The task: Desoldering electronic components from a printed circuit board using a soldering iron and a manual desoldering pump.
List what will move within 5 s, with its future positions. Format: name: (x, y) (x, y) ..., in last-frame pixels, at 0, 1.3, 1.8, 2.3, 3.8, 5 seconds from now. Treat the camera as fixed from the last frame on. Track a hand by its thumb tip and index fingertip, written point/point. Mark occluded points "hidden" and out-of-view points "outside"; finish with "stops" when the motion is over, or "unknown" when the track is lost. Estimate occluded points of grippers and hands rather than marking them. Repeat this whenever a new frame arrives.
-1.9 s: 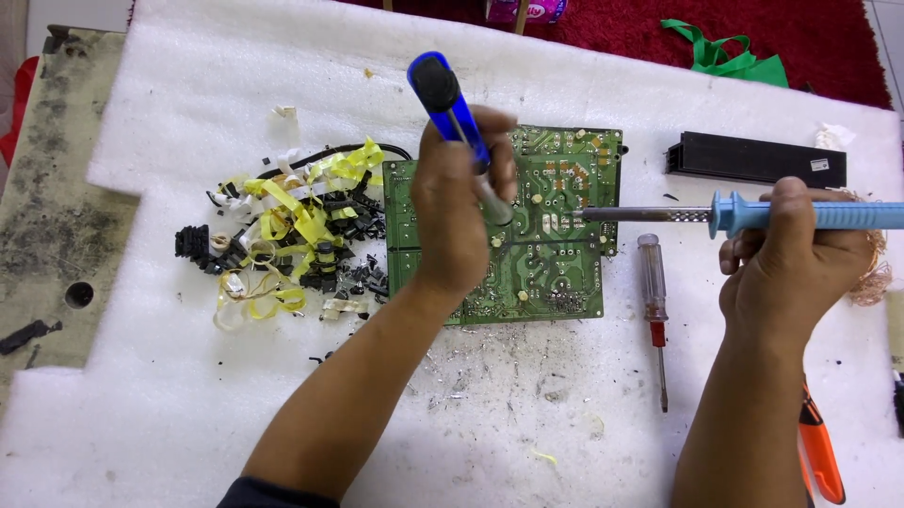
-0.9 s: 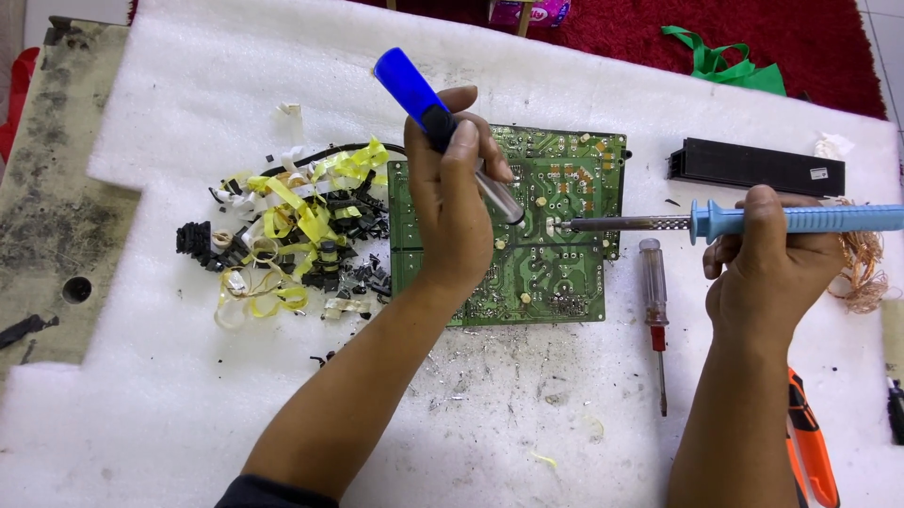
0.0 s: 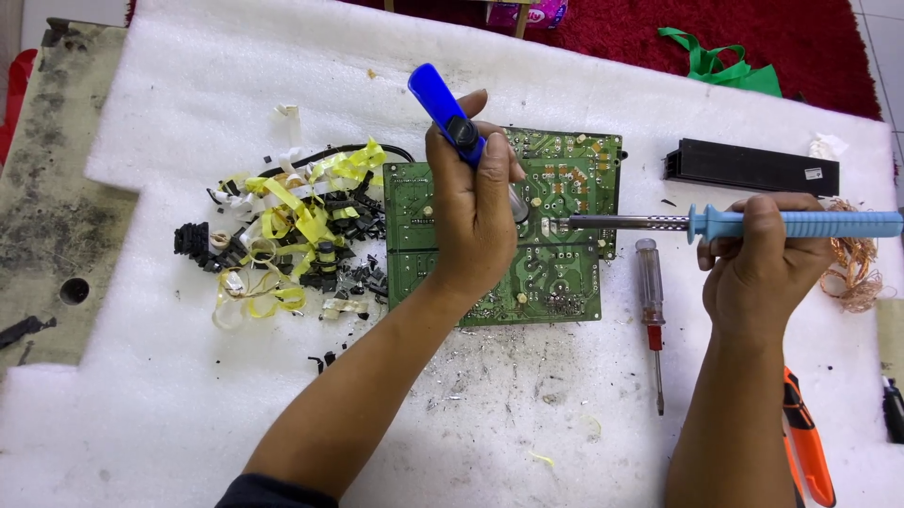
blue desoldering pump: (469, 144) (478, 153) (482, 154) (485, 157) (488, 158) (493, 161)
light blue soldering iron: (718, 223) (700, 216) (704, 217) (701, 218) (683, 257) (690, 277)
left hand: (493, 144)/(488, 104) (506, 156)/(492, 113) (514, 162)/(496, 116) (517, 165)/(503, 120) (524, 168)/(505, 123) (528, 173)/(511, 126)
right hand: (758, 198)/(749, 219) (723, 188)/(722, 211) (728, 190)/(735, 206) (731, 190)/(730, 216) (707, 236)/(724, 248) (707, 317)/(693, 269)

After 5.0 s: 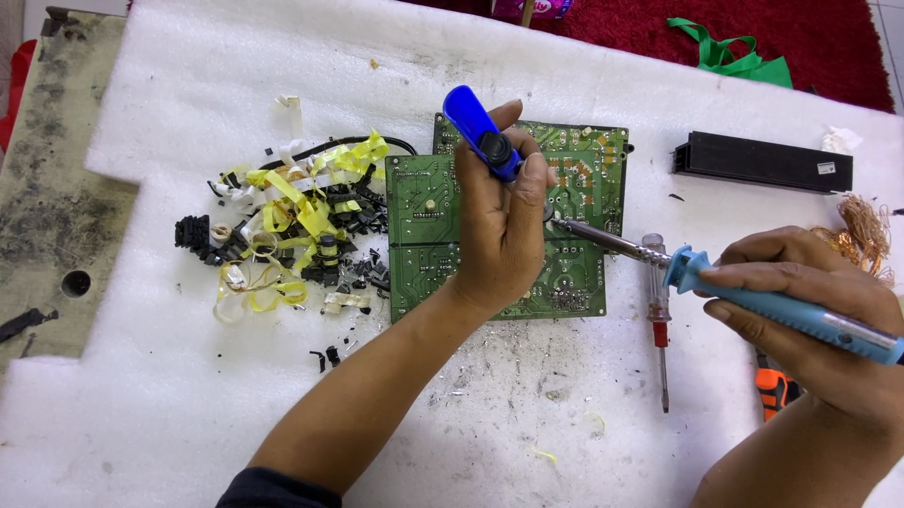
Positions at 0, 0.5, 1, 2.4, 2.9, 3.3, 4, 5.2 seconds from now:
blue desoldering pump: (499, 154) (533, 174) (462, 139) (478, 136) (486, 138) (491, 142) (488, 145) (520, 167)
light blue soldering iron: (699, 274) (801, 232) (731, 212) (721, 219) (719, 217) (730, 212) (722, 220) (794, 208)
left hand: (534, 167)/(517, 118) (562, 191)/(572, 153) (469, 129)/(485, 102) (510, 140)/(505, 105) (522, 146)/(506, 96) (526, 153)/(512, 102) (527, 157)/(507, 105) (555, 189)/(553, 144)
right hand: (716, 315)/(702, 266) (875, 220)/(836, 218) (777, 183)/(750, 200) (755, 196)/(739, 210) (753, 193)/(734, 207) (773, 188)/(749, 203) (759, 196)/(739, 210) (841, 204)/(829, 202)

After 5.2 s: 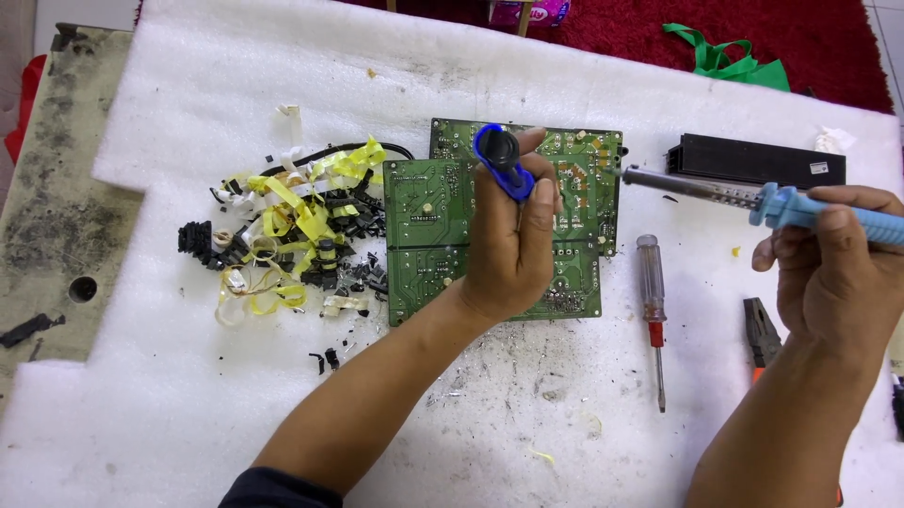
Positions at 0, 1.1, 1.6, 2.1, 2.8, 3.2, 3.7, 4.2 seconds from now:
blue desoldering pump: (510, 169) (447, 143) (449, 143) (450, 141) (453, 140) (454, 140) (459, 138) (472, 134)
light blue soldering iron: (784, 207) (726, 219) (720, 212) stops
left hand: (544, 190)/(542, 147) (445, 126)/(464, 106) (471, 132)/(470, 106) (475, 137)/(472, 107) (483, 139)/(477, 108) (485, 141)/(478, 107) (488, 143)/(483, 110) (503, 142)/(499, 107)
right hand: (829, 202)/(818, 201) (763, 180)/(746, 212) (757, 178)/(736, 206) (755, 178)/(738, 206) (761, 179)/(743, 205) (757, 179)/(742, 206) (749, 183)/(737, 202) (740, 189)/(737, 205)

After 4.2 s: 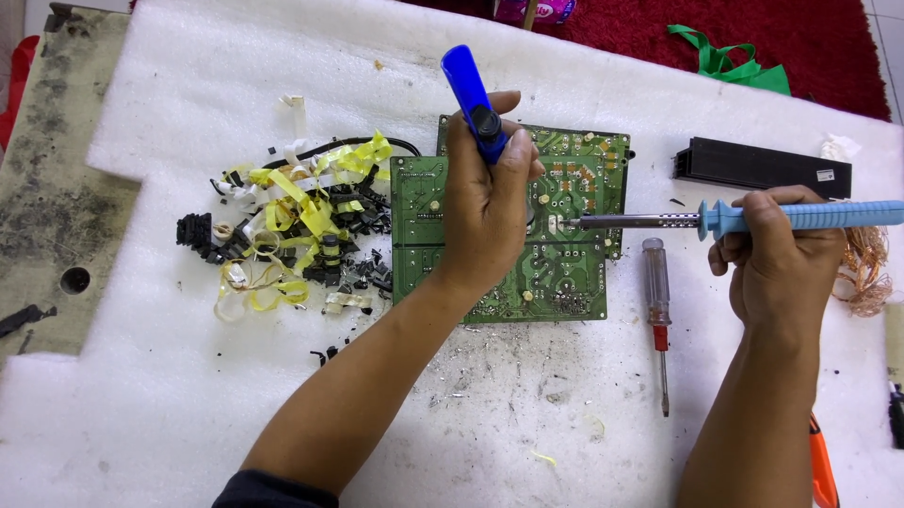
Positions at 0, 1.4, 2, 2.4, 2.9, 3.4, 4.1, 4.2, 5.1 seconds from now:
right hand: (751, 195)/(748, 211) (776, 191)/(782, 189) (769, 187)/(772, 191) (771, 186)/(771, 191) (778, 180)/(775, 198) (785, 177)/(780, 199) (782, 178)/(776, 201) (780, 178)/(776, 200) (765, 190)/(785, 209)

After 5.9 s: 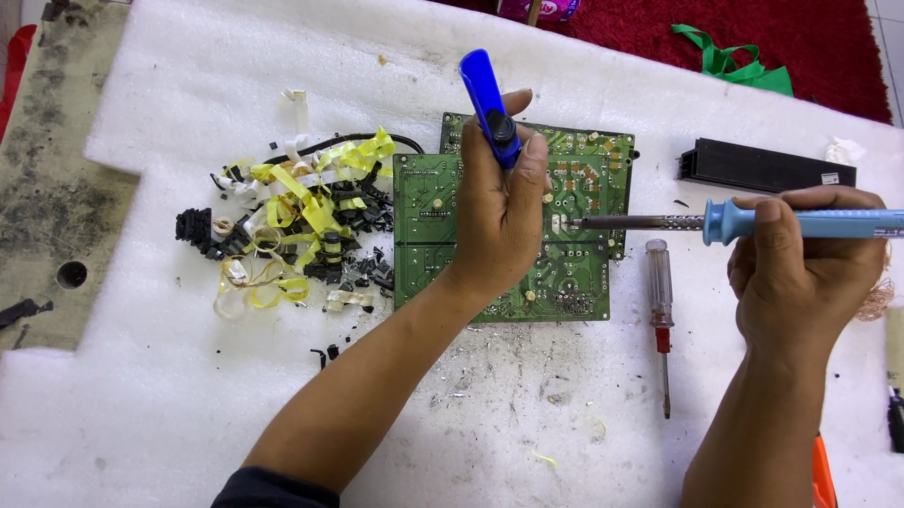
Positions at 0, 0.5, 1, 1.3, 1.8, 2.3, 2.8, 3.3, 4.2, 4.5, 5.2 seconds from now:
blue desoldering pump: (500, 133) (505, 135) (511, 138) (514, 139) (507, 140) (509, 141) (518, 145) (534, 138) (531, 133) (498, 121) (481, 105)
light blue soldering iron: (734, 222) (734, 222) (725, 228) (733, 220) (731, 222) (738, 222) (724, 220) (739, 217) (762, 218) (753, 219) (740, 219)
left hand: (534, 147)/(528, 106) (537, 151)/(531, 107) (544, 154)/(539, 111) (547, 154)/(541, 109) (542, 156)/(534, 110) (546, 155)/(537, 110) (552, 152)/(545, 111) (571, 150)/(566, 115) (519, 140)/(571, 166) (497, 99)/(535, 137) (494, 95)/(512, 74)
right hand: (775, 192)/(791, 205) (771, 188)/(789, 205) (766, 194)/(792, 215) (773, 187)/(791, 204) (771, 189)/(789, 207) (773, 191)/(792, 206) (752, 195)/(767, 206) (767, 192)/(784, 202) (808, 188)/(804, 208) (796, 190)/(794, 205) (783, 187)/(784, 206)

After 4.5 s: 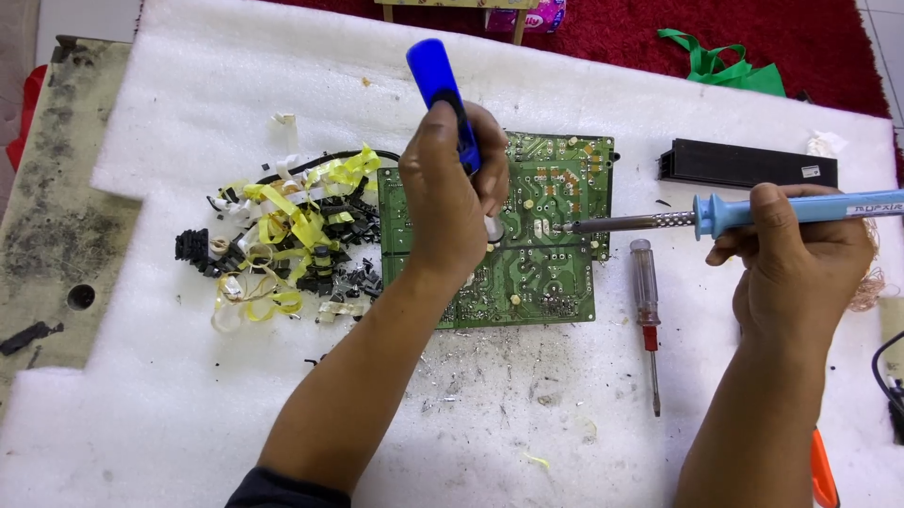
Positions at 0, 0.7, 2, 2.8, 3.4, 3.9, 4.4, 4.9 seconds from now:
blue desoldering pump: (456, 134) (444, 120) (470, 117) (475, 118) (483, 115) (491, 113) (490, 116) (495, 124)
light blue soldering iron: (723, 214) (711, 215) (705, 213) (687, 226) (685, 225) (699, 215) stops
left hand: (452, 115)/(494, 147) (455, 110)/(471, 90) (509, 128)/(500, 98) (517, 130)/(504, 97) (516, 129)/(507, 96) (519, 126)/(513, 93) (521, 130)/(518, 95) (527, 137)/(524, 102)
right hand: (761, 184)/(760, 200) (748, 182)/(751, 201) (740, 183)/(743, 200) (712, 200)/(737, 209) (710, 202)/(739, 207) (723, 194)/(738, 196) (722, 191)/(732, 194) (719, 200)/(737, 199)

